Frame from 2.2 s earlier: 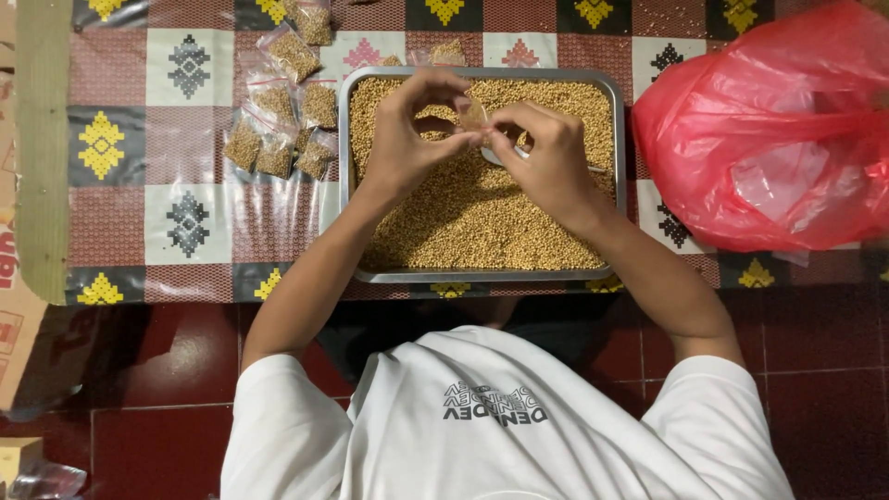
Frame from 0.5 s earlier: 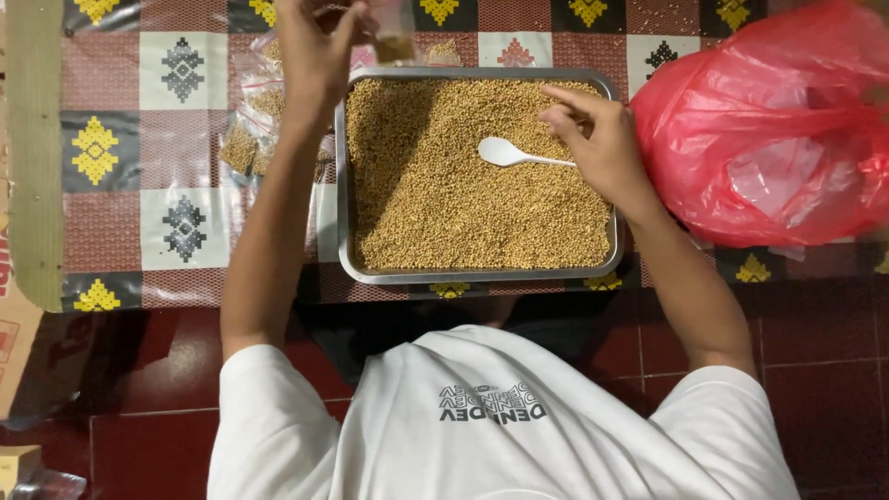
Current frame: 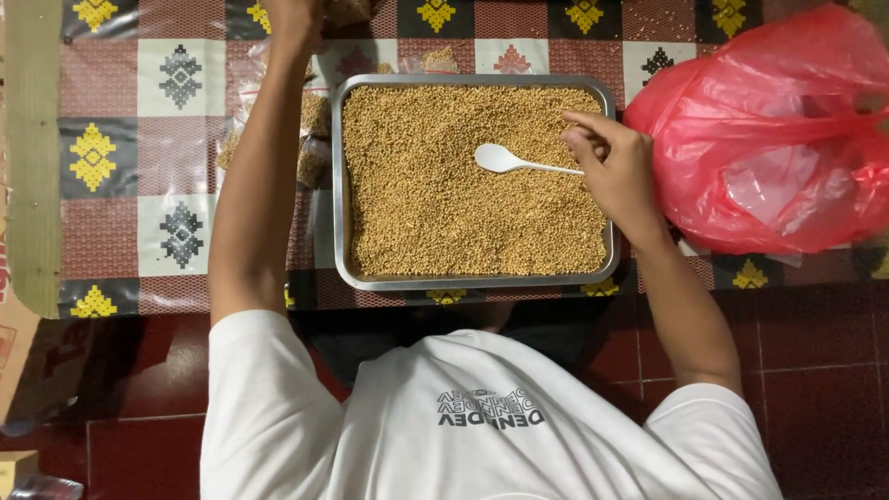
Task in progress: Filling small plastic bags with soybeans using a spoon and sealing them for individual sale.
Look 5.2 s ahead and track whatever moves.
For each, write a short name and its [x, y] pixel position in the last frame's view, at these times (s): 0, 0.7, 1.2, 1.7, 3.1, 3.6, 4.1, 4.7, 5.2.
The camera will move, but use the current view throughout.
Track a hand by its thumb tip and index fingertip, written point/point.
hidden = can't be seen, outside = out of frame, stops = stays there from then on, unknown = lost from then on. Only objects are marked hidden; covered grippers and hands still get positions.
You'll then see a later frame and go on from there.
small clear zip bag: [373, 29] [350, 7] [350, 7] [350, 7] hidden hidden hidden hidden hidden
small clear zip bag: [435, 60] [435, 60] [435, 60] [435, 60] hidden hidden hidden [338, 38] [338, 38]
small clear zip bag: hidden hidden hidden hidden [791, 154] [563, 148] [493, 141] [481, 121] [488, 141]
right hand: [571, 138]/[562, 117] [761, 162]/[778, 159] [786, 166]/[800, 164] [767, 171]/[793, 156] [808, 146]/[803, 145] [570, 148]/[563, 150] [514, 134]/[517, 121] [495, 126]/[488, 122] [489, 131]/[491, 129]

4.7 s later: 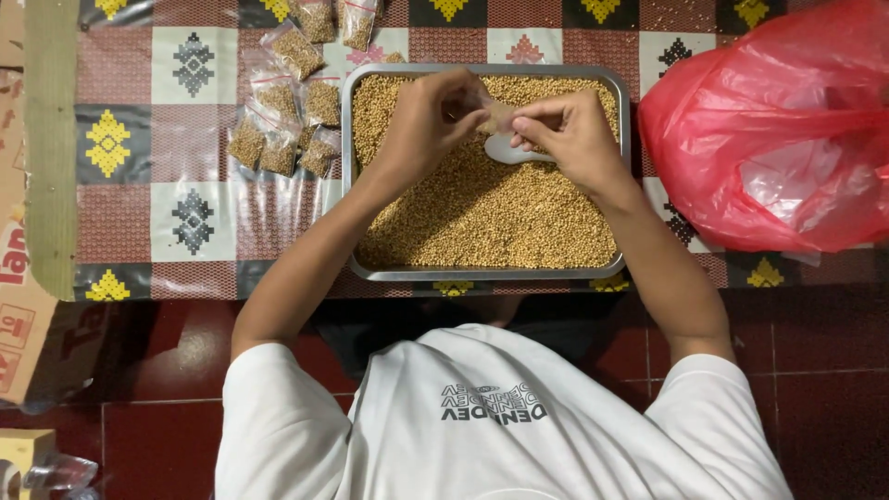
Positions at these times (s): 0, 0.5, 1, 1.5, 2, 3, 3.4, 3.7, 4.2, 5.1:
white plastic spoon: [526, 156] [526, 156] [526, 156] [526, 156] [526, 156] [501, 155] [494, 144] [510, 125] [502, 125] [496, 111]
small clear zip bag: [497, 118] [504, 138] [502, 138] [501, 138] [498, 143] [412, 97] [424, 116] [437, 130] stops
left hand: [481, 113]/[485, 106] [508, 150]/[513, 115] [508, 155]/[511, 119] [515, 151]/[518, 116] [511, 162]/[517, 129] [433, 110]/[423, 72] [442, 131]/[438, 81] [455, 143]/[454, 85] [466, 152]/[466, 90] [467, 145]/[457, 82]
right hand: [511, 123]/[505, 119] [505, 129]/[507, 126] [507, 134]/[508, 138] [512, 135]/[515, 128] [519, 132]/[520, 129] [525, 152]/[524, 151] [522, 145]/[514, 135] [539, 127]/[536, 114] [522, 117]/[523, 111] [534, 74]/[545, 102]

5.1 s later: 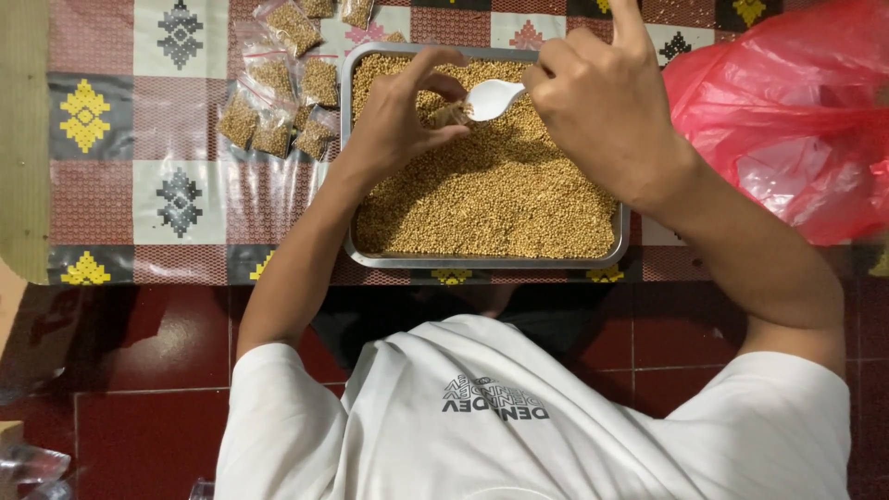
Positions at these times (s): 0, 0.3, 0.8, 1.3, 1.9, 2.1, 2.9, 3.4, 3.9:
white plastic spoon: [506, 94] [526, 85] [515, 143] stops
small clear zip bag: [444, 117] [448, 100] [471, 111] [477, 107] [478, 117] [479, 119] [472, 116] [476, 104] [473, 115]
left hand: [467, 131]/[461, 65] [460, 115]/[449, 48] [457, 94]/[470, 47] [462, 96]/[456, 70] [472, 109]/[470, 82] [474, 113]/[473, 83] [482, 123]/[476, 103] [477, 122]/[469, 105] [463, 108]/[464, 114]
right hand: [541, 58]/[551, 89] [549, 96]/[550, 81] [500, 110]/[497, 90] [497, 90]/[497, 92] [484, 106]/[484, 106] [482, 106]/[485, 110] [476, 111]/[481, 109] [481, 115]/[482, 117] [487, 103]/[484, 119]

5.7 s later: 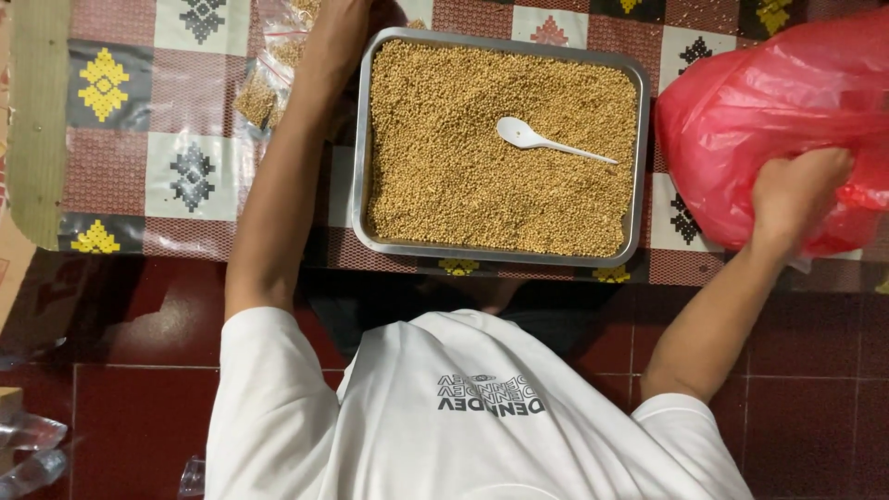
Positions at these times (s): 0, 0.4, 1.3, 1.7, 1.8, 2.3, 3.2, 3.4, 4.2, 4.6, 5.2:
small clear zip bag: hidden hidden [802, 151] [534, 120] [524, 134] [531, 106] [538, 132] [537, 131] [531, 134] stops
right hand: [799, 170]/[811, 129] [798, 168]/[808, 133] [841, 166]/[832, 158] [553, 101]/[549, 95] [537, 112]/[533, 107] [548, 114]/[544, 106] [538, 129]/[529, 131] [541, 126]/[530, 126] [538, 133]/[528, 130] [542, 139]/[543, 141] [541, 122]/[551, 144]

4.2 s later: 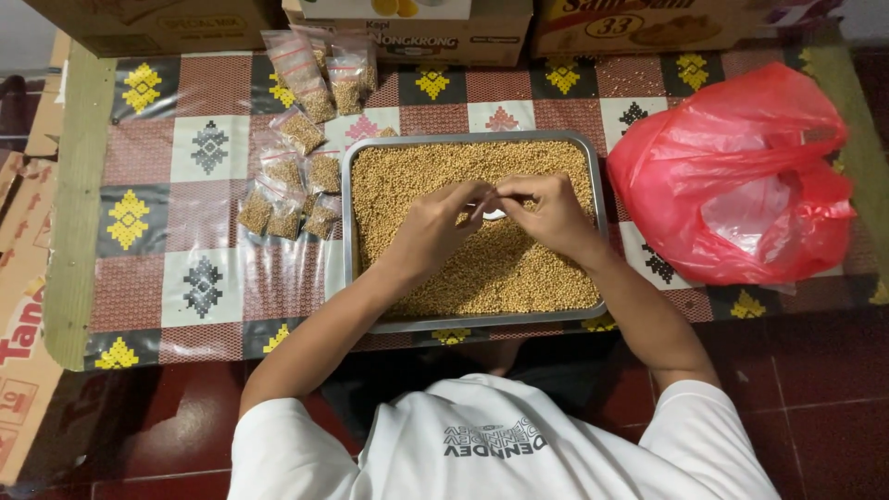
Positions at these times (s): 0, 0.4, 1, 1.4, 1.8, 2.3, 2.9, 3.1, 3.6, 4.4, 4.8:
white plastic spoon: [496, 214] [496, 214] [496, 214] [496, 214] [500, 213] [525, 193] [508, 182] [516, 172] [503, 173] [525, 147] [500, 210]
small clear zip bag: [490, 206] [493, 210] [488, 206] [484, 205] [447, 173] [432, 160] [451, 173] [451, 176] [452, 183] [460, 181] [471, 188]
left hand: [486, 212]/[491, 196] [484, 215]/[493, 198] [498, 213]/[504, 188] [492, 215]/[500, 192] [456, 182]/[463, 156] [449, 167]/[440, 141] [462, 186]/[458, 157] [460, 191]/[459, 160] [465, 197]/[464, 167] [478, 192]/[470, 165] [477, 195]/[467, 163]
right hand: [497, 203]/[487, 203] [503, 208]/[503, 209] [496, 195]/[509, 211] [495, 195]/[507, 210] [515, 217]/[513, 212] [531, 194]/[538, 200] [519, 180]/[519, 177] [529, 168]/[531, 165] [521, 166]/[522, 163] [549, 138]/[547, 139] [480, 204]/[486, 189]

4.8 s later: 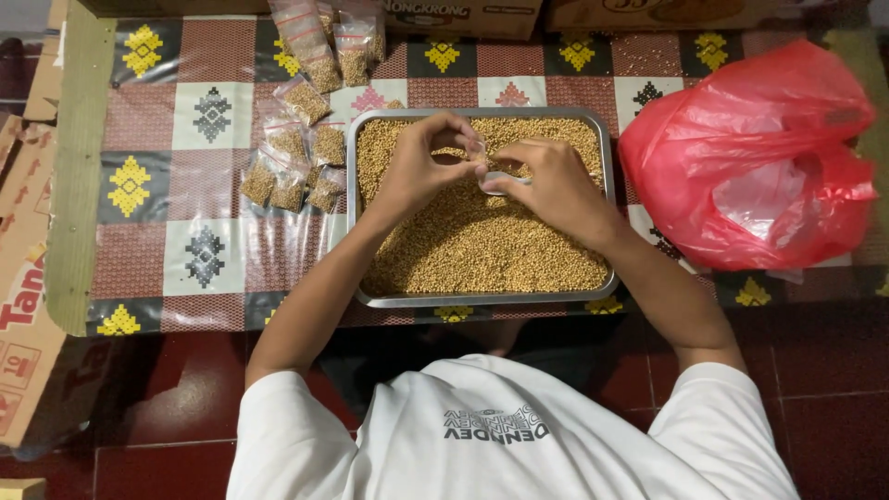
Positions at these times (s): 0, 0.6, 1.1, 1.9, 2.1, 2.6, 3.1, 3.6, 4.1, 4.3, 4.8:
small clear zip bag: [478, 164] [479, 165] [485, 171] [489, 180] [489, 167] [486, 152] [474, 149] [345, 74] [351, 84] stops
left hand: [484, 171]/[475, 137] [476, 155]/[475, 143] [482, 169]/[477, 150] [485, 176]/[480, 157] [494, 188]/[487, 152] [481, 166]/[473, 157] [462, 156]/[459, 148] [329, 79]/[331, 72] [345, 88]/[334, 71] [333, 82]/[328, 68] [350, 71]/[354, 65]
right hand: [486, 181]/[493, 166] [483, 166]/[481, 156] [489, 169]/[491, 166] [491, 176]/[497, 178] [490, 171]/[495, 172] [489, 170]/[495, 176] [514, 147]/[502, 165] [755, 164]/[748, 167] [738, 177]/[736, 168] [773, 168]/[763, 160] [781, 118]/[780, 121]

